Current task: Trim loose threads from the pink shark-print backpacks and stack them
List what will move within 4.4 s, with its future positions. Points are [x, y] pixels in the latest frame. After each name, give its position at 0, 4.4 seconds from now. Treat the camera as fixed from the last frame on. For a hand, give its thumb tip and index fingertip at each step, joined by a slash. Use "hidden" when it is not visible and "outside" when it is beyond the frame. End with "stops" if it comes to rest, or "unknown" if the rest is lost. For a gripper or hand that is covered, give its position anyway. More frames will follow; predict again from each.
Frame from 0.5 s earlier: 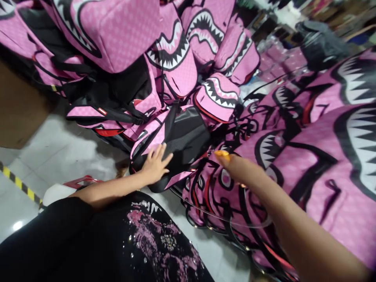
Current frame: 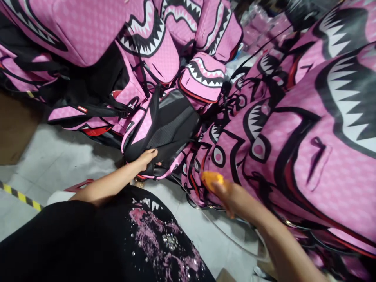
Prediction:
yellow air blow gun: [211, 180] [182, 181]
left hand: [191, 153]/[194, 152] [178, 183]/[188, 168]
right hand: [243, 179]/[242, 188] [212, 180]/[206, 182]

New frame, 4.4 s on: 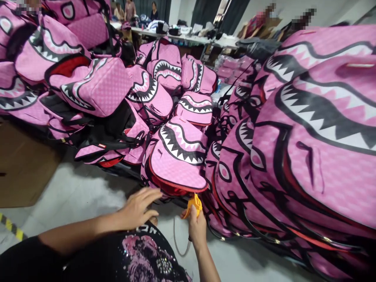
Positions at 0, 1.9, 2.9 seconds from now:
pink shark-print backpack: [176, 159] [183, 127] [194, 132]
yellow air blow gun: [193, 207] hidden [179, 158]
left hand: [190, 207]/[197, 189] [227, 135]/[220, 139] [234, 133]/[227, 136]

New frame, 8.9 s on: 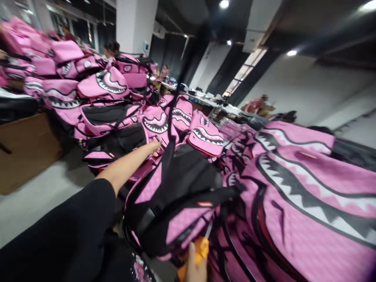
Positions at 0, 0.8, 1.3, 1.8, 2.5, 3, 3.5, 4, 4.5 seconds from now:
pink shark-print backpack: hidden [164, 197] [170, 195] [168, 184] [174, 175] [180, 173] [183, 171] stops
yellow air blow gun: [199, 252] [183, 193] [177, 202] [200, 228] [180, 244] [167, 223] [178, 207] [171, 230] [143, 257]
right hand: [213, 240]/[215, 240] [216, 187]/[217, 192] [208, 190]/[207, 194] [236, 223]/[240, 238] [208, 261]/[212, 272] [192, 247]/[197, 252] [193, 244]/[197, 245] [197, 259]/[198, 263] outside

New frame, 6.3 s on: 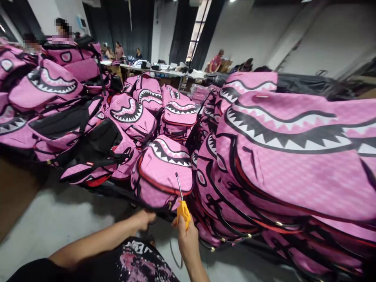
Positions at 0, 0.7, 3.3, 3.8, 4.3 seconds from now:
pink shark-print backpack: [164, 172] [161, 182] [184, 140] [174, 154] [174, 156]
yellow air blow gun: [184, 213] [183, 257] hidden [191, 183] [192, 181]
left hand: [188, 210]/[191, 202] [189, 204]/[197, 184] [211, 162]/[212, 163] [207, 150]/[203, 152] [201, 153]/[201, 155]
right hand: [211, 215]/[206, 217] [219, 252]/[213, 256] unknown

